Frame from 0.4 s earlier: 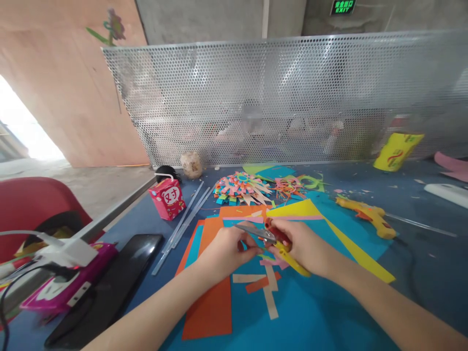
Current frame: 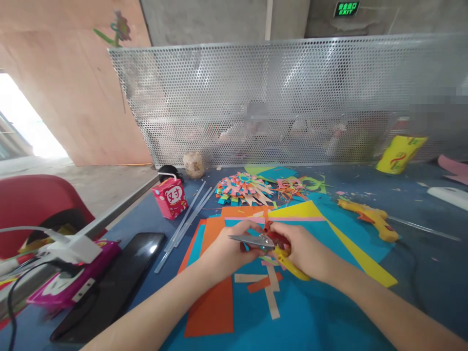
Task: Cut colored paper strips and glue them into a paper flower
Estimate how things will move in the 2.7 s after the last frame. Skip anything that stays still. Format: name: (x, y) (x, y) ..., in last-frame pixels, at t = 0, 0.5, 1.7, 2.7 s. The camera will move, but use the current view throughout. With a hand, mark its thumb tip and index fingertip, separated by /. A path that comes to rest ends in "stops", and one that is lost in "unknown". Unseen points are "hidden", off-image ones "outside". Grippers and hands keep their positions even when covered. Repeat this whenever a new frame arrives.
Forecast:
yellow and red scissors: (268, 244) (275, 230) (302, 211) (299, 214)
small green paper cutout: (263, 252) (261, 244) (271, 243) (269, 240)
left hand: (262, 253)/(263, 238) (260, 234)/(259, 226) (269, 244)/(268, 243) (267, 241)/(265, 244)
right hand: (267, 257)/(272, 248) (269, 252)/(270, 242) (274, 242)/(278, 236) (271, 242)/(277, 235)

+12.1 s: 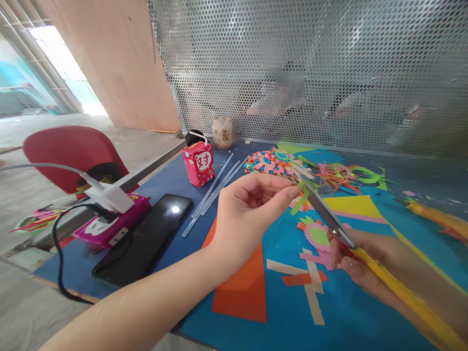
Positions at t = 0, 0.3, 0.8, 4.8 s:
left hand: (302, 188)/(291, 189) (295, 185)/(270, 174) (294, 183)/(267, 172) (301, 191)/(274, 163)
right hand: (329, 254)/(337, 267) (330, 250)/(339, 263) (324, 246)/(339, 257) (338, 253)/(361, 278)

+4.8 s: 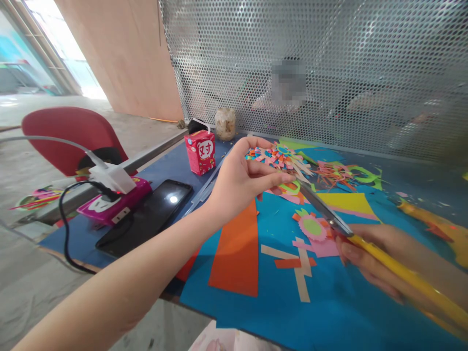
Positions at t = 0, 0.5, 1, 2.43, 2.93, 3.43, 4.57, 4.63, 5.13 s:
yellow and red scissors: (342, 230) (340, 230) (335, 229) (331, 221) (345, 195) (319, 203) (317, 202) (317, 201) (336, 191)
small green paper cutout: (290, 187) (289, 188) (291, 185) (290, 181) (288, 196) (303, 214) (297, 234) stops
left hand: (298, 178)/(274, 151) (296, 181)/(278, 147) (292, 176)/(271, 143) (291, 173)/(266, 148) (294, 189)/(273, 172) (313, 215)/(293, 193) (281, 223)/(293, 190) (275, 223)/(291, 189) (282, 200)/(282, 191)
right hand: (327, 241)/(346, 265) (328, 240)/(347, 266) (319, 241)/(346, 260) (317, 231)/(334, 244) (320, 204)/(337, 210) (304, 204)/(300, 203) (305, 200)/(298, 195) (305, 199)/(299, 194) (324, 188)/(318, 183)

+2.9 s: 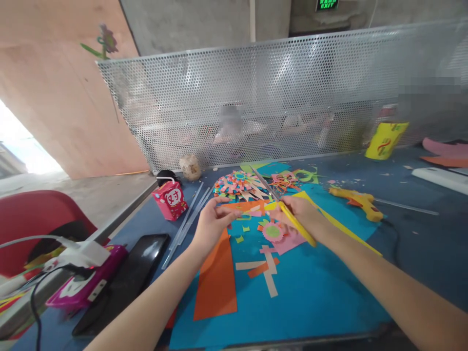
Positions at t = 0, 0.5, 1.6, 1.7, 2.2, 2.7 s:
yellow and red scissors: (279, 203) (270, 213) (269, 213) (269, 212) (278, 200) (286, 188)
small green paper cutout: (242, 217) (259, 227) (258, 245) stops
left hand: (243, 211)/(230, 202) (260, 226)/(247, 213) (244, 241)/(247, 210) (241, 242)/(246, 210) (246, 220)/(246, 212) (268, 174)/(266, 171)
right hand: (266, 215)/(280, 215) (259, 218)/(259, 218) (258, 215)/(256, 212) (259, 214)/(256, 211) (268, 201)/(266, 198) (278, 190)/(277, 188)

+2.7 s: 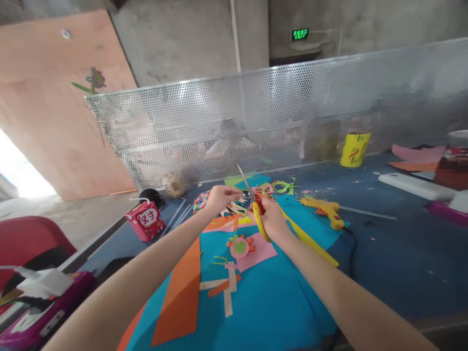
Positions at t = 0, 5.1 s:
left hand: (239, 190)/(239, 188) (231, 259)/(229, 250)

